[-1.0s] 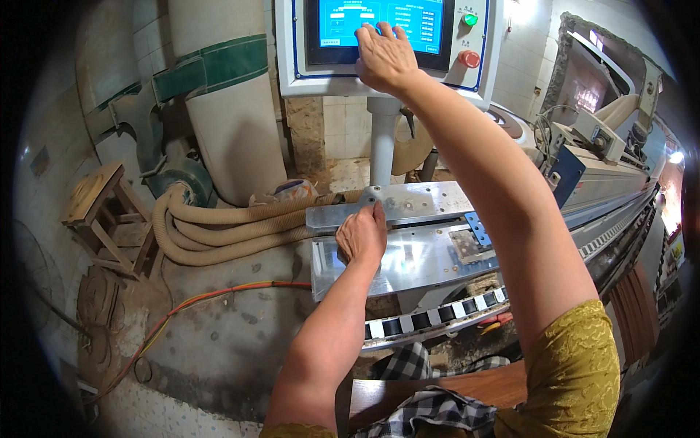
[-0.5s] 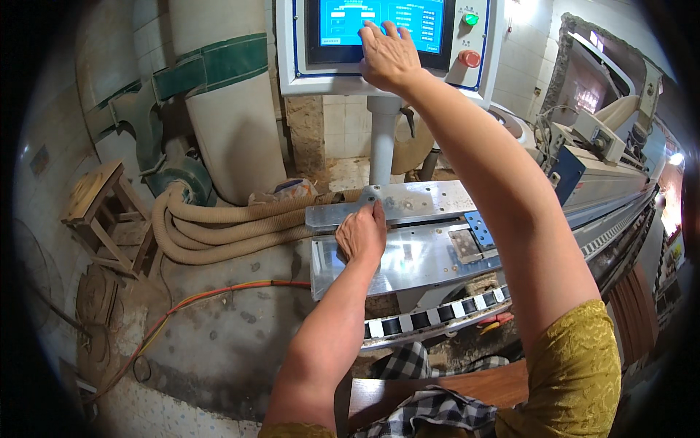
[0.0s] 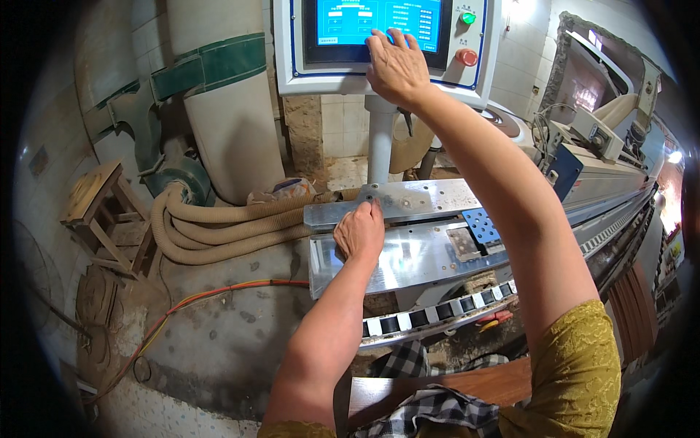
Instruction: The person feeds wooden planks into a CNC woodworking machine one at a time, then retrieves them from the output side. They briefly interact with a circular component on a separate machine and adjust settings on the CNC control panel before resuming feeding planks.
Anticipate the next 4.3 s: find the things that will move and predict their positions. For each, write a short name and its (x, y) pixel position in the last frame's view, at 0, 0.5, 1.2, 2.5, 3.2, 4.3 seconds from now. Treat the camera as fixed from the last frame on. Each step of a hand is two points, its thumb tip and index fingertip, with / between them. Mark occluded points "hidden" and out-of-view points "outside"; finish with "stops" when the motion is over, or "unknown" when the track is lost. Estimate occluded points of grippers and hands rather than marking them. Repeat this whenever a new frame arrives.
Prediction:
glossy brown wooden plank: (440, 389) (440, 389) (440, 389) (440, 389) (441, 397) (467, 387)
right hand: (376, 62)/(374, 41) (375, 62)/(373, 39) (425, 84)/(422, 60) (390, 75)/(385, 53) (539, 388)/(543, 378) (558, 368)/(547, 367)

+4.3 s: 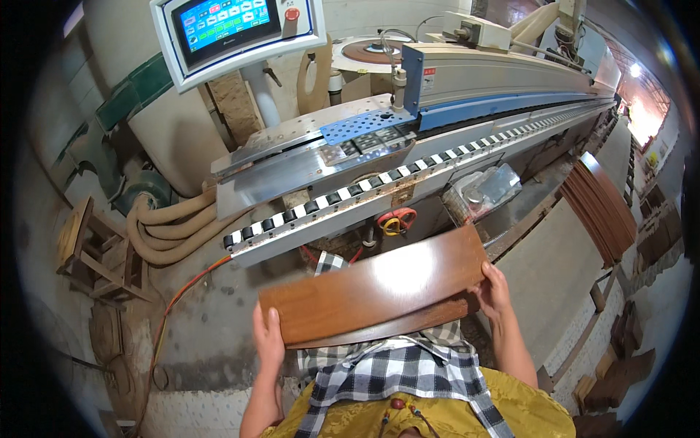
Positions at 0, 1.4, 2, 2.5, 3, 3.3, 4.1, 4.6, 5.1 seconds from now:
glossy brown wooden plank: (378, 287) (306, 161) (352, 146) (352, 146) (352, 146) hidden hidden hidden hidden
glossy brown wooden plank: (392, 326) (379, 315) (387, 304) (389, 246) (321, 197) (308, 174) (302, 160) stops
left hand: (273, 312)/(258, 296) (243, 198)/(230, 188) (279, 178)/(265, 170) (253, 202)/(247, 183) (255, 230)/(243, 207) (254, 210)/(238, 194) (252, 197)/(226, 186) stops
right hand: (485, 262)/(473, 262) (475, 296)/(475, 299) (485, 283)/(478, 287) (499, 263)/(486, 261) (433, 192)/(412, 197) (454, 242)/(448, 237) (476, 288)/(476, 299) (479, 282)/(474, 286) (476, 286)/(471, 289)

